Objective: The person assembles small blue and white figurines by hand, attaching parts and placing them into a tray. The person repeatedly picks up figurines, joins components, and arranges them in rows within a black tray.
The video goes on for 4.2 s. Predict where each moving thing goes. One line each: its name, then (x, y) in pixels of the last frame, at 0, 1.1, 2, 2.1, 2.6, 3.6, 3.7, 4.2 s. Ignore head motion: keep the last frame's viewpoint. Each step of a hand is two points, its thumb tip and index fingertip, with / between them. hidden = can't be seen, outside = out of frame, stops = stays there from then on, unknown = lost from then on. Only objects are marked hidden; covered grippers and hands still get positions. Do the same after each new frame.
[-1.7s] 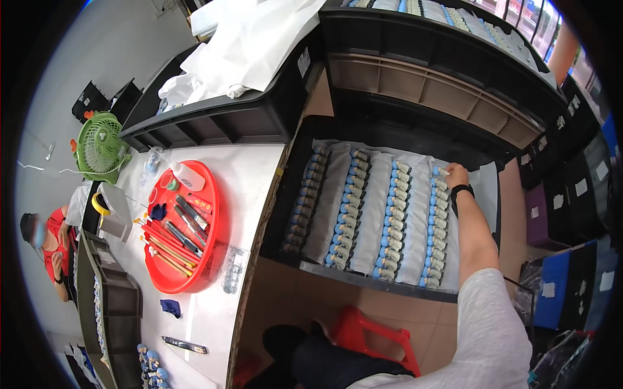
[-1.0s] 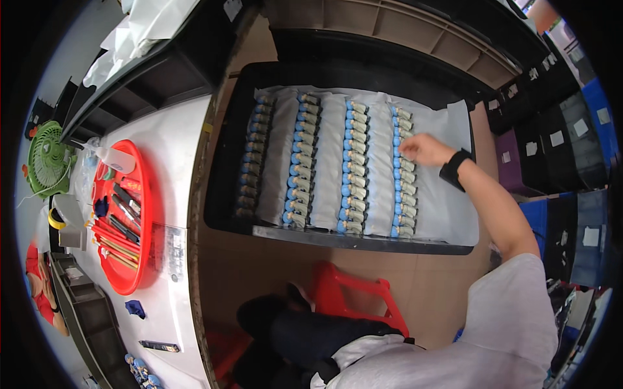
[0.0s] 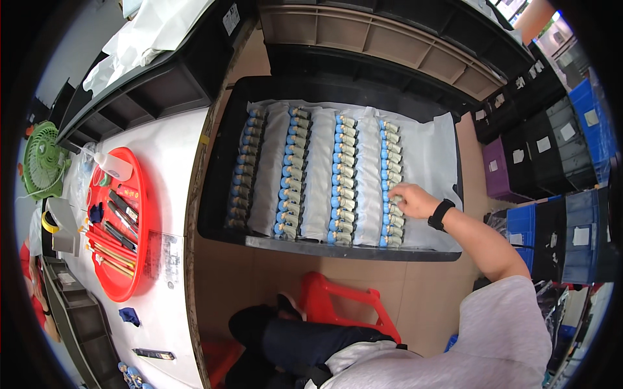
white foam liner sheet: (429, 165) (429, 165) (431, 189) (431, 189) (418, 174) (380, 194) (390, 190) (430, 182)
right hand: (403, 205)/(393, 201) (396, 155)/(393, 151) (445, 218)/(454, 211) (447, 217)/(454, 200) (387, 207)/(403, 170) (375, 128)/(376, 118) (388, 124)/(397, 125) (438, 142)/(438, 129)

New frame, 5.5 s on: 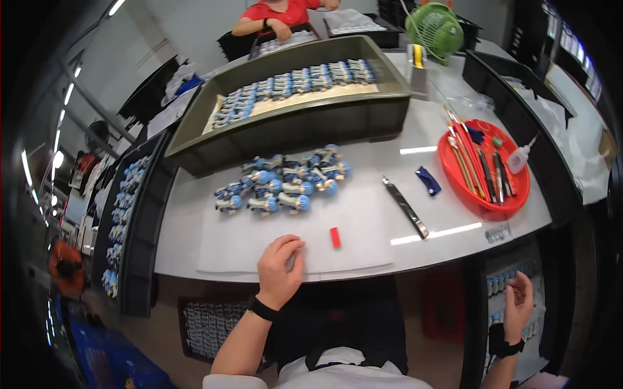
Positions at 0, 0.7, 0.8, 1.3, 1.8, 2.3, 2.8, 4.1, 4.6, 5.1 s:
blue and white figurine: (336, 171) (338, 169) (331, 189) (292, 241) (297, 241) (297, 243) (300, 240) (518, 353) (502, 360) (497, 324)
left hand: (296, 253)/(299, 245) (328, 190)/(339, 184) (334, 200)/(342, 182) (275, 229)/(291, 217) (286, 241)/(294, 225) (289, 243)/(293, 223) (287, 239)/(295, 224) (407, 317)/(418, 308) (470, 351)/(477, 350) (480, 357)/(489, 347)
right hand: (509, 293)/(519, 276) (363, 280)/(361, 266) (362, 265)/(364, 247) (312, 241)/(303, 236) (302, 266)/(309, 238) (303, 263)/(316, 234) (303, 261)/(319, 233) (506, 353)/(514, 351) (496, 364)/(496, 365) (494, 327)/(489, 330)

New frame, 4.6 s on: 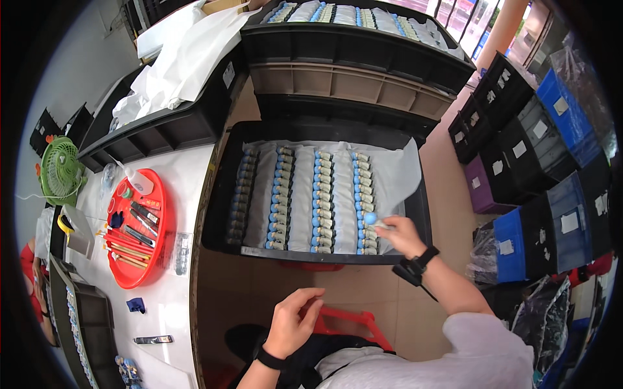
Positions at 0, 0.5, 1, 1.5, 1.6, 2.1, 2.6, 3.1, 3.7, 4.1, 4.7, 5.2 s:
white foam liner sheet: (395, 185) (379, 184) (381, 182) (376, 201) (376, 200) (371, 201) (374, 201) (350, 198) (343, 196) (345, 184) (346, 194) (346, 194)
blue and white figurine: (376, 222) (325, 226) (335, 229) (392, 159) (391, 157) (386, 158) (382, 155) (325, 156) (337, 149) (350, 192) (346, 195) (335, 197)
left hand: (319, 304)/(321, 294) (348, 269)/(344, 250) (368, 259)/(354, 243) (365, 266)/(348, 249) (365, 267)/(349, 249) (367, 269)/(349, 248) (372, 277)/(359, 251) (364, 267)/(348, 251) (353, 256)/(343, 249) (352, 256)/(342, 249) (297, 294)/(289, 276) (274, 316)/(266, 303)
right hand: (377, 230)/(381, 226) (327, 231)/(332, 233) (339, 235)/(340, 237) (388, 165)/(389, 167) (387, 160)/(390, 162) (384, 166)/(389, 164) (380, 161)/(384, 162) (324, 161)/(329, 164) (337, 157)/(339, 156) (349, 197)/(355, 198) (350, 201)/(351, 194) (338, 208)/(336, 196)

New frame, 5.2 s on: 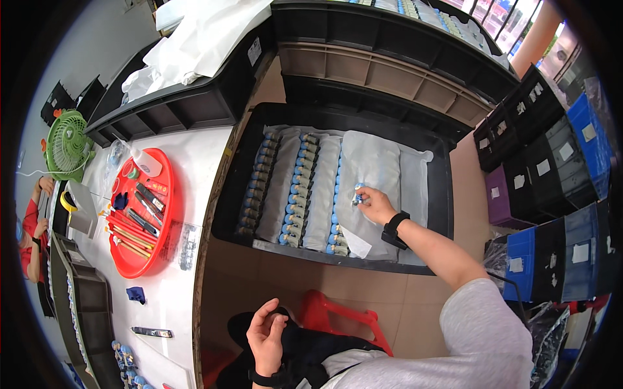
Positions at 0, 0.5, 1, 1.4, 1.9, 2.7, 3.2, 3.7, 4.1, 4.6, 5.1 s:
white foam liner sheet: (370, 190) (370, 190) (368, 192) (370, 195) (370, 194) (371, 193) (373, 189) (367, 187) (364, 178) stops
left hand: (282, 318)/(275, 302) (270, 340)/(265, 327) (254, 378)/(249, 368) (213, 376)/(206, 369) (207, 378)/(197, 374) (208, 378)/(201, 373) (208, 380)/(199, 374) (214, 380)/(208, 373) (217, 380)/(210, 373) outside outside/(129, 386)
right hand: (359, 206)/(358, 193) (403, 154)/(404, 158) (396, 139)/(394, 149) (401, 150)/(401, 159) (395, 167)/(388, 178) (389, 208)/(390, 224) (392, 214)/(403, 218) (335, 237)/(338, 246) (312, 237)/(316, 227) (187, 384)/(177, 378) outside

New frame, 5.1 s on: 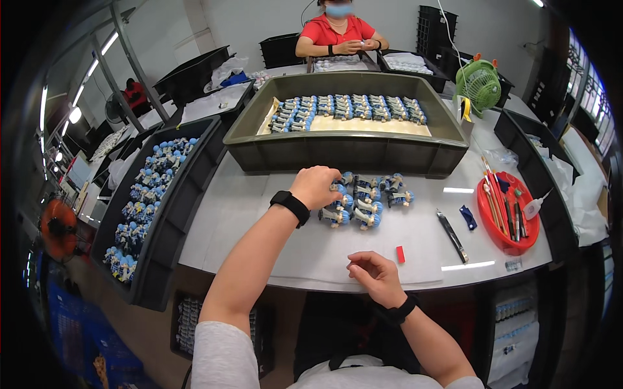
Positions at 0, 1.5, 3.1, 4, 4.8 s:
blue and white figurine: (332, 185) (348, 249) (348, 255) outside outside
left hand: (338, 194)/(335, 178) (339, 246)/(340, 234) (336, 255)/(337, 241) (314, 238)/(321, 228) (322, 243)/(326, 236)
right hand: (352, 270)/(349, 259) (352, 273)/(363, 245) (349, 268)/(355, 249) outside outside

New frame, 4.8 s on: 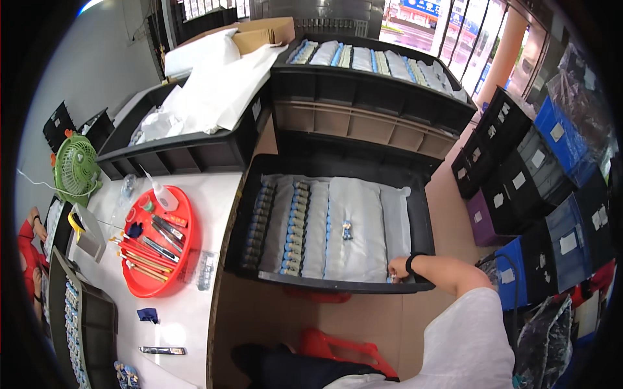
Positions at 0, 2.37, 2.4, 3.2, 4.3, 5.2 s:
right hand: (394, 283)/(394, 277) outside outside outside outside outside

